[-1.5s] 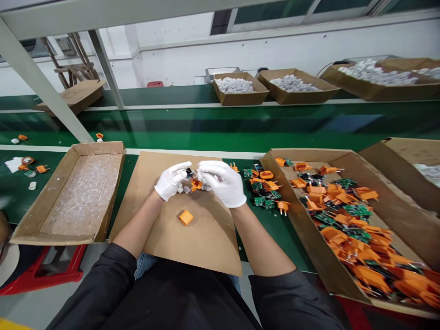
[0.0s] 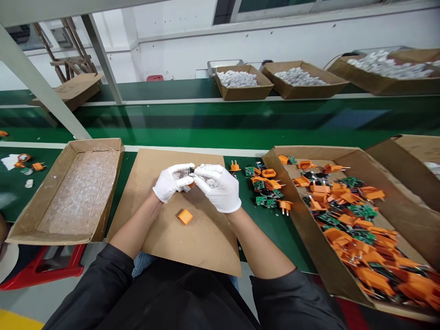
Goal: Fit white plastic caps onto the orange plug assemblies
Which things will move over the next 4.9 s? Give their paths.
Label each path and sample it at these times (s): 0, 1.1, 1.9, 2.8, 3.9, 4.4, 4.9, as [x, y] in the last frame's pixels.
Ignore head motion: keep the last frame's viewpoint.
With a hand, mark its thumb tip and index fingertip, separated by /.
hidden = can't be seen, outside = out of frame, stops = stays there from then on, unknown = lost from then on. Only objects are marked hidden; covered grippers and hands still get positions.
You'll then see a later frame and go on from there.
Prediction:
orange plug assembly with circuit board: [191, 180] [201, 173] [205, 176] [189, 175] [189, 192] stops
right hand: [195, 176]/[192, 173] [191, 177]/[191, 162] [195, 177]/[195, 170] [225, 159]/[221, 147] [196, 183]/[192, 175] [198, 182]/[195, 179] unknown

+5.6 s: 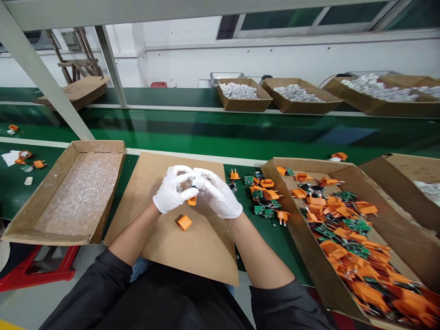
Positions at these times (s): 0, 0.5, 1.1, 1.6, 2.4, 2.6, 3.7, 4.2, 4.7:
orange plug assembly with circuit board: [192, 197] [189, 199] [187, 202] [189, 203] [185, 201] [185, 197] [184, 178] stops
white plastic cap: [195, 176] [196, 187] [195, 188] [195, 187] [195, 187] [198, 184] [195, 183] [194, 184] [196, 187]
left hand: [197, 192]/[199, 178] [198, 196]/[198, 183] [198, 198]/[196, 190] [198, 196]/[199, 191] [197, 187]/[197, 187] [193, 180]/[198, 191] [191, 174]/[202, 196] [188, 176]/[204, 195] unknown
right hand: [199, 179]/[193, 173] [202, 183]/[194, 175] [196, 190]/[193, 182] [192, 191]/[195, 183] [205, 185]/[195, 174] [196, 194]/[194, 176] [190, 188]/[190, 188] [188, 189]/[185, 182] [192, 191]/[189, 183]

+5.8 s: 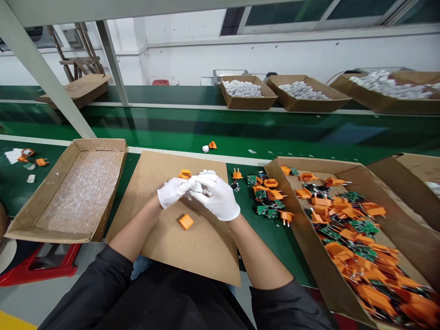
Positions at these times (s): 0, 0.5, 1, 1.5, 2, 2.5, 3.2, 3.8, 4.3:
right hand: [191, 187]/[188, 181] [192, 191]/[189, 178] [198, 190]/[196, 176] [199, 187]/[191, 180] [192, 190]/[191, 182] [192, 190]/[190, 186] [192, 191]/[188, 181] [196, 195]/[190, 181] [202, 189]/[202, 179]

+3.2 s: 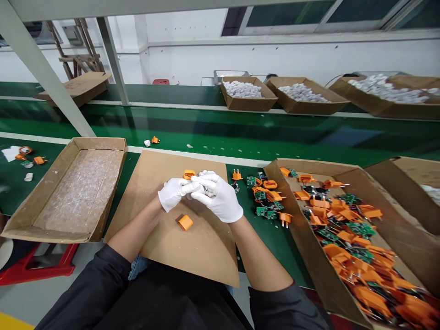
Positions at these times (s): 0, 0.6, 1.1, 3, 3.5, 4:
left hand: [201, 185]/[191, 195] [201, 188]/[197, 200] [202, 190]/[197, 185] unknown
right hand: [191, 191]/[188, 181] [195, 196]/[190, 181] [202, 190]/[202, 179] [197, 191]/[194, 178] [195, 191]/[194, 174] [194, 191]/[192, 178]

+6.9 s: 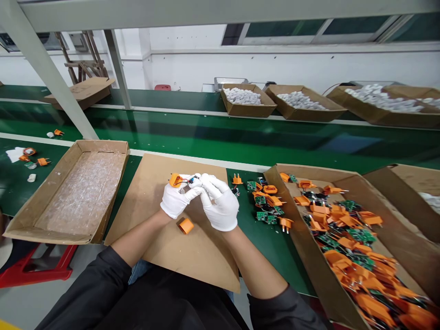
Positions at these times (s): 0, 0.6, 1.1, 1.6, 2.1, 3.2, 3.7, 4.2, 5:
orange plug assembly with circuit board: [179, 181] [167, 176] [168, 180] [183, 179] hidden [173, 178] [196, 144] [164, 145] [164, 145]
white plastic cap: [197, 182] hidden hidden hidden hidden [189, 184] [185, 168] [182, 152] [182, 152]
left hand: [202, 188]/[196, 181] [197, 184]/[193, 184] [198, 187]/[195, 180] [200, 190]/[193, 194] [201, 190]/[197, 202] unknown
right hand: [201, 188]/[195, 179] [196, 189]/[191, 176] [194, 191]/[191, 180] [196, 193]/[191, 181] [191, 198]/[190, 187] [191, 181]/[188, 172] [202, 142]/[204, 140] [188, 199]/[189, 199] [211, 187]/[208, 182]

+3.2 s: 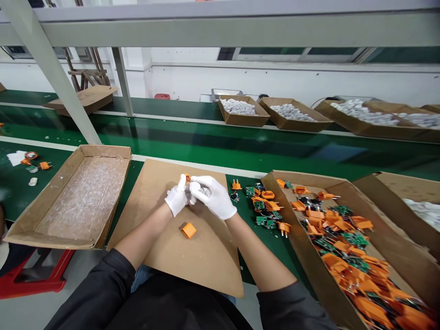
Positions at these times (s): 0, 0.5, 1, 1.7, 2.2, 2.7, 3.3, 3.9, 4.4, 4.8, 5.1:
orange plug assembly with circuit board: [188, 181] [199, 150] [174, 151] stops
orange plug assembly with circuit board: [236, 189] [236, 189] [236, 189] [236, 189] [236, 189] [236, 189] [236, 189] [237, 188] [203, 189] [196, 190] [206, 197]
white plastic cap: [195, 188] [191, 172] [188, 157] stops
right hand: [194, 186]/[191, 177] [203, 148]/[204, 147] [190, 204]/[191, 204] [213, 193]/[209, 188] [212, 193]/[209, 190] [220, 195]/[218, 185] [196, 202]/[189, 180] [239, 195]/[230, 192] [208, 189]/[202, 187] [212, 182]/[204, 180] [207, 188]/[201, 182]

